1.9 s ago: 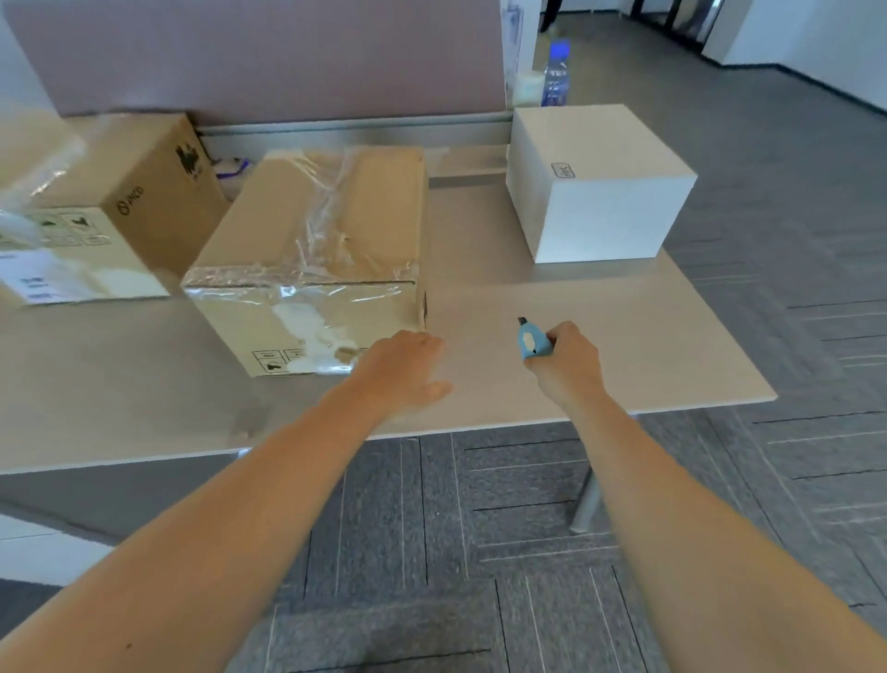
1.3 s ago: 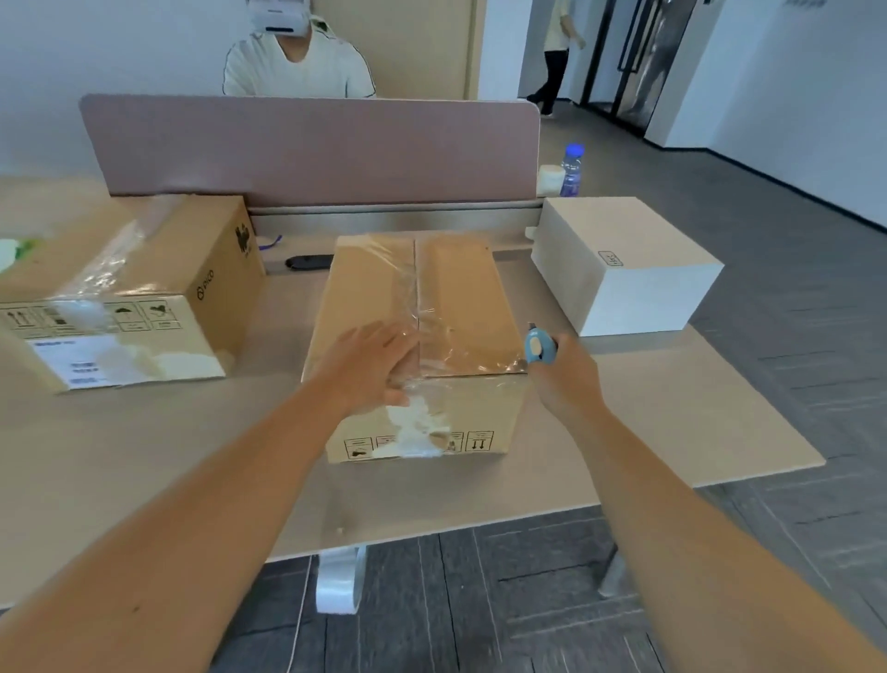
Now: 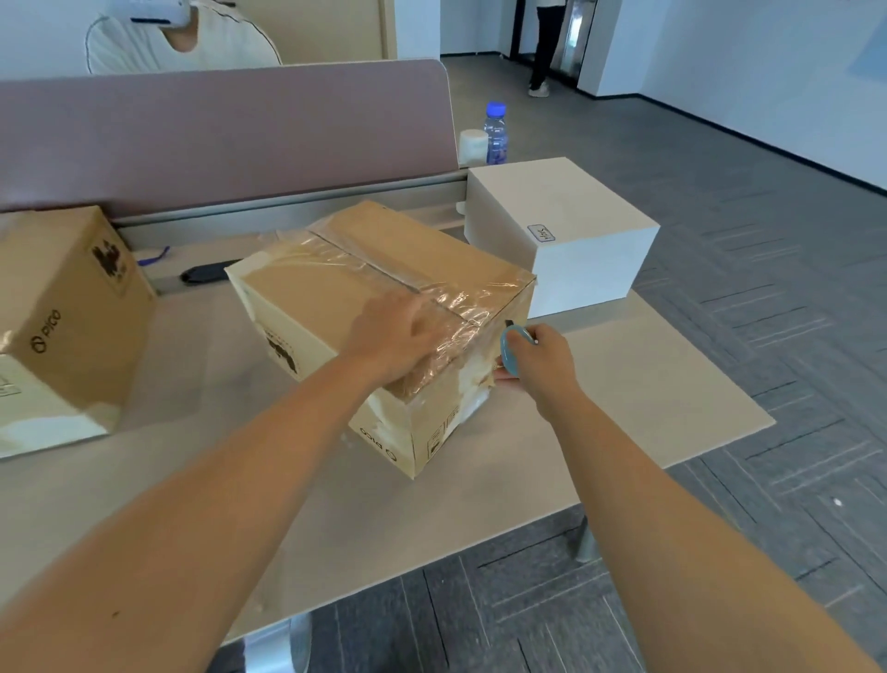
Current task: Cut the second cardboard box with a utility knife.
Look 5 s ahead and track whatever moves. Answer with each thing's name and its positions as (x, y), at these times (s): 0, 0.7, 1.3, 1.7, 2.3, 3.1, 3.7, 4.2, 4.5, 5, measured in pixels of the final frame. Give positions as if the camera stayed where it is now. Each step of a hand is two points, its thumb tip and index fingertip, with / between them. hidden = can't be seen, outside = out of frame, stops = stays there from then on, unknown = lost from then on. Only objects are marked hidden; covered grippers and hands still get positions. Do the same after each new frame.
small blue utility knife: (514, 350) (500, 338) (500, 347) (482, 362) (543, 335) (344, 251) (311, 249) (308, 252) (323, 258) (344, 263)
brown cardboard box: (388, 330) (366, 318) (364, 319) (364, 320) (364, 330) (372, 343) (368, 328) (371, 330) (372, 333) (354, 329)
left hand: (450, 322)/(434, 297) (453, 324)/(459, 285) (456, 322)/(459, 291) (455, 321)/(459, 292) (466, 322)/(466, 295) (302, 269)/(281, 239) (303, 277)/(316, 240) (302, 281)/(315, 243) (302, 280)/(315, 244) (318, 292)/(330, 243)
right hand: (514, 336)/(507, 341) (503, 330)/(500, 323) (492, 333)/(488, 333) (476, 346)/(473, 347) (541, 319)/(541, 308) (331, 247)/(333, 237) (304, 246)/(301, 238) (308, 249)/(299, 244) (325, 257)/(315, 250) (346, 262)/(336, 254)

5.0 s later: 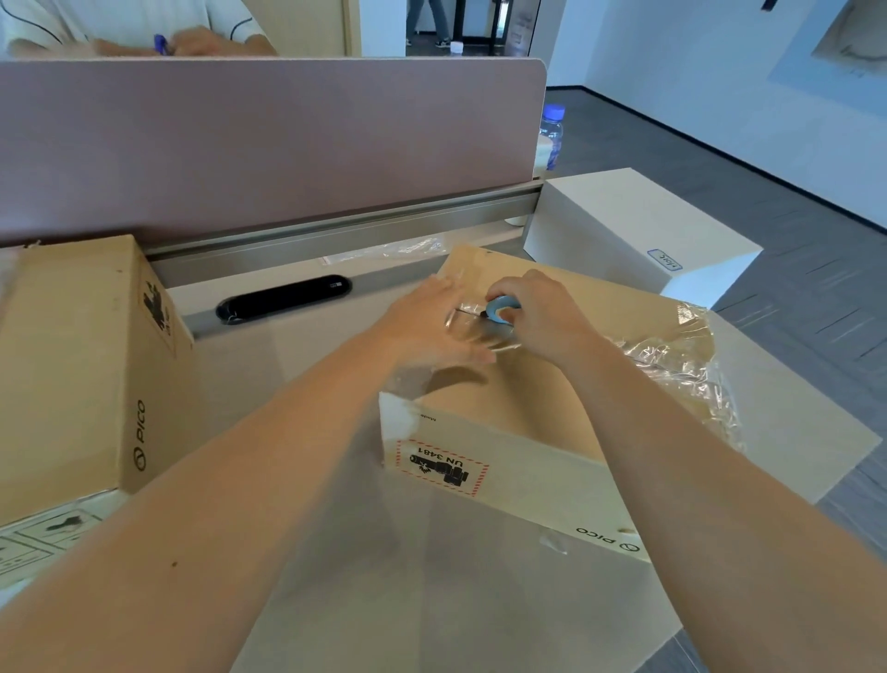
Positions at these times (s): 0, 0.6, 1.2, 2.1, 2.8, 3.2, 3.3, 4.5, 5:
small blue utility knife: (502, 309) (545, 327) (605, 343) (716, 373) (752, 372) (715, 398) (699, 408) (636, 327) (595, 382)
brown cardboard box: (547, 395) (541, 399) (547, 397) (552, 393) (554, 410) (560, 427) (564, 433) (549, 407) (537, 425)
left hand: (499, 353)/(482, 286) (496, 370)/(472, 291) (566, 383)/(537, 306) (652, 410)/(628, 327) (659, 413)/(619, 333) (632, 415)/(590, 340) (586, 409)/(554, 342) (555, 366)/(493, 343) (521, 445)/(449, 379)
right hand: (510, 309)/(486, 297) (558, 328)/(534, 314) (604, 346)/(588, 331) (740, 373)/(702, 355) (768, 377)/(753, 359) (712, 393)/(712, 385) (703, 407)/(704, 394) (643, 328)/(636, 315) (596, 378)/(597, 366)

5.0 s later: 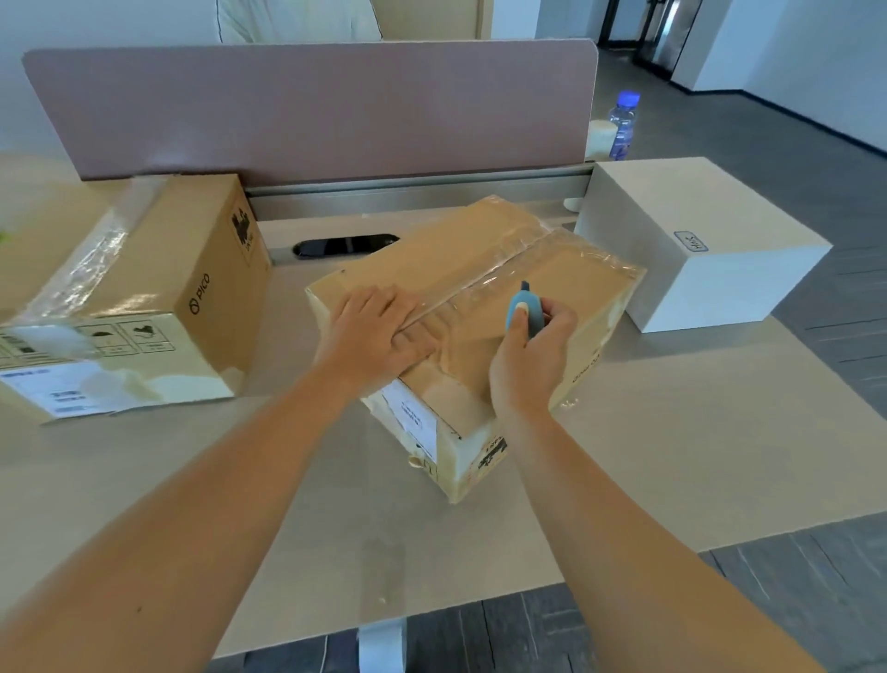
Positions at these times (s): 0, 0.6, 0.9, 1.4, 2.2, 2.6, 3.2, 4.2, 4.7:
small blue utility knife: (525, 311) (523, 273) (622, 280) (645, 327) (587, 371) (583, 367) (586, 369) (608, 379) (733, 379)
brown cardboard box: (468, 340) (445, 320) (518, 316) (515, 317) (482, 314) (481, 312) (480, 313) (481, 310) (513, 301)
left hand: (437, 341)/(418, 299) (463, 323)/(411, 301) (582, 323)/(514, 301) (551, 321)/(543, 276) (548, 328)/(554, 285) (549, 329)/(554, 285) (552, 328)/(555, 287) (548, 326)/(551, 288) (669, 356)/(658, 310)
right hand: (526, 306)/(530, 297) (516, 263)/(516, 253) (619, 271)/(617, 261) (645, 317)/(657, 317) (595, 362)/(604, 357) (593, 359)/(596, 358) (596, 358)/(601, 361) (607, 365)/(611, 359) (736, 363)/(742, 356)

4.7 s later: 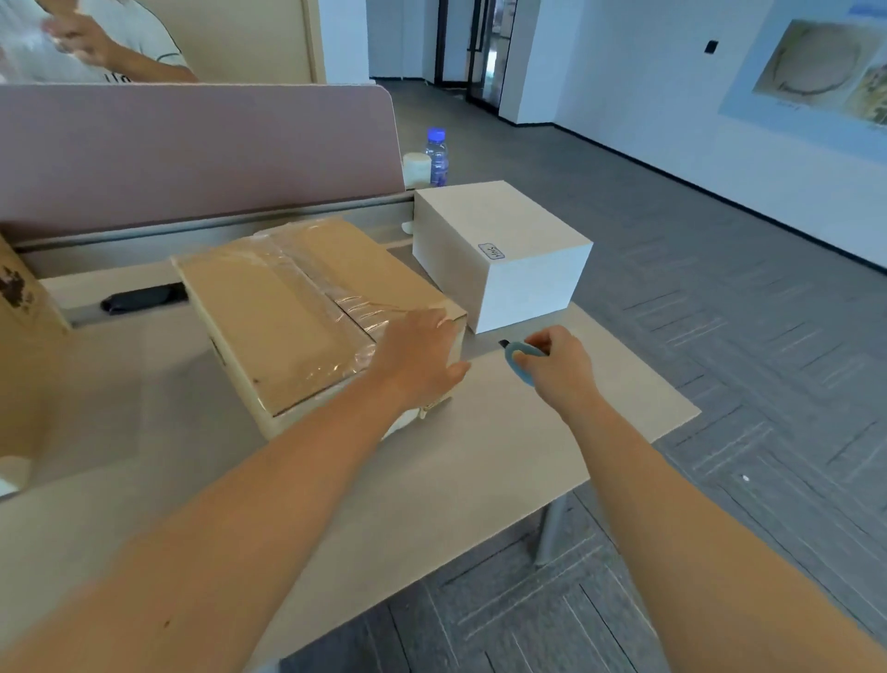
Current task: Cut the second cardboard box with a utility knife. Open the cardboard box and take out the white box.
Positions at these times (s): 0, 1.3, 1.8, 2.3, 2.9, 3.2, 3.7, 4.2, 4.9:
small blue utility knife: (523, 359) (556, 463) (556, 463) (556, 463) (556, 463) (556, 463) (556, 463) hidden hidden
brown cardboard box: (322, 326) (376, 336) (349, 330) (320, 332) (314, 334) (308, 338) (324, 331) (311, 330) (281, 329)
left hand: (468, 351)/(457, 313) (452, 378)/(426, 341) (362, 367)/(322, 325) (299, 350)/(279, 314) (210, 304)/(209, 290) (202, 320)/(184, 238) (235, 327)/(167, 293) (254, 335)/(163, 322) (242, 325)/(177, 285)
right hand: (520, 347)/(526, 340) (479, 357)/(473, 334) (380, 349)/(370, 317) (341, 323)/(349, 318) (364, 292)/(356, 276) (356, 311)/(322, 273) (401, 278)/(409, 261) (360, 310)/(398, 274) (316, 305)/(352, 276)

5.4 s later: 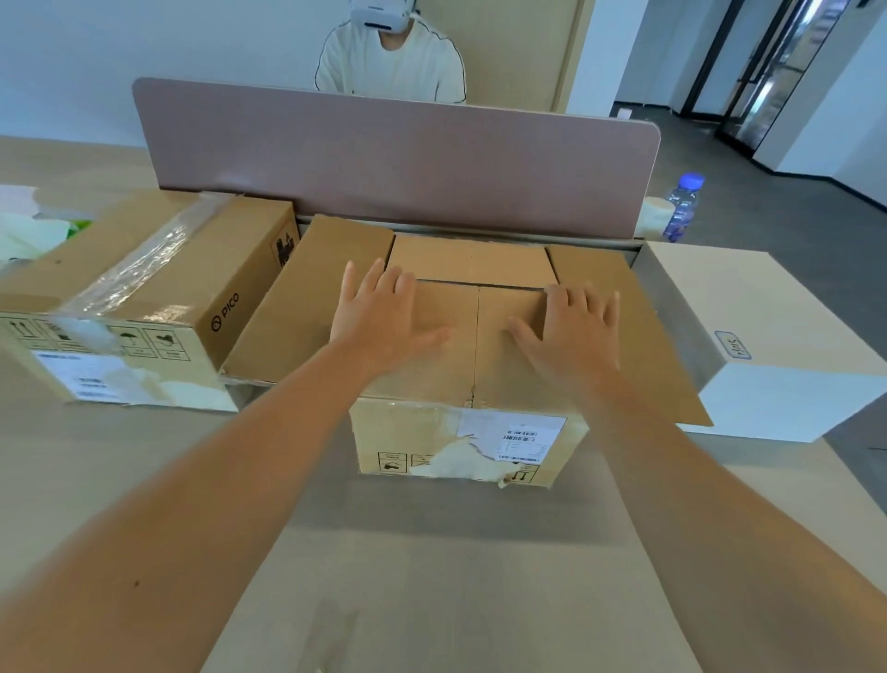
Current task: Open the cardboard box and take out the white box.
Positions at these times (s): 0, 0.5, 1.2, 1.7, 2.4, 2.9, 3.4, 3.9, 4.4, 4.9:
brown cardboard box: (464, 364) (504, 444) (475, 391) (469, 376) (467, 354) (464, 359) (460, 379) stops
white box with small label: (475, 325) (475, 325) (475, 325) (475, 325) (475, 325) (475, 325) (475, 325) (475, 325) (458, 351) (463, 349)
left hand: (452, 323)/(410, 270) (420, 412)/(387, 405) (442, 387)/(426, 375) (440, 324)/(426, 296) (439, 257)/(419, 215) (437, 252)/(413, 220) (439, 270)/(404, 249) (452, 308)/(418, 265) (443, 324)/(388, 332) (446, 321)/(391, 329)
right hand: (512, 314)/(546, 295) (579, 413)/(612, 467) (514, 398)/(521, 403) (516, 320)/(522, 301) (508, 253)/(528, 214) (503, 257)/(527, 229) (492, 276)/(520, 253) (490, 294)/(516, 274) (485, 341)/(526, 363) (487, 339)/(523, 358)

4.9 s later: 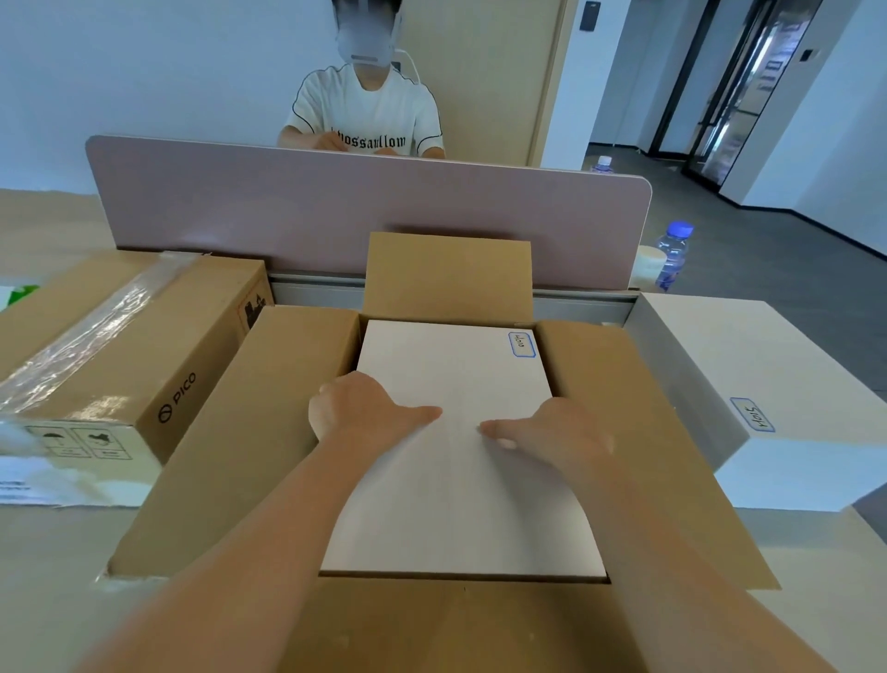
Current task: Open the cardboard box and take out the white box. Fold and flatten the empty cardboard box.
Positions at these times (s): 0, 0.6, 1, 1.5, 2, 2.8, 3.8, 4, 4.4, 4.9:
white box with small label: (457, 441) (452, 417) (461, 411) (474, 342) (640, 220) outside outside outside (868, 343) (867, 339)
left hand: (435, 401)/(372, 414) (412, 375)/(363, 365) (383, 395)/(368, 341) (387, 334)/(352, 259) (530, 192)/(495, 95) (883, 300)/(845, 257) outside/(814, 386) (867, 437)/(806, 413) (821, 393)/(777, 377) (858, 392)/(764, 382)
right hand: (483, 423)/(526, 447) (495, 391)/(543, 386) (515, 381)/(570, 381) (528, 312)/(606, 309) (740, 181)/(833, 200) outside outside outside outside outside

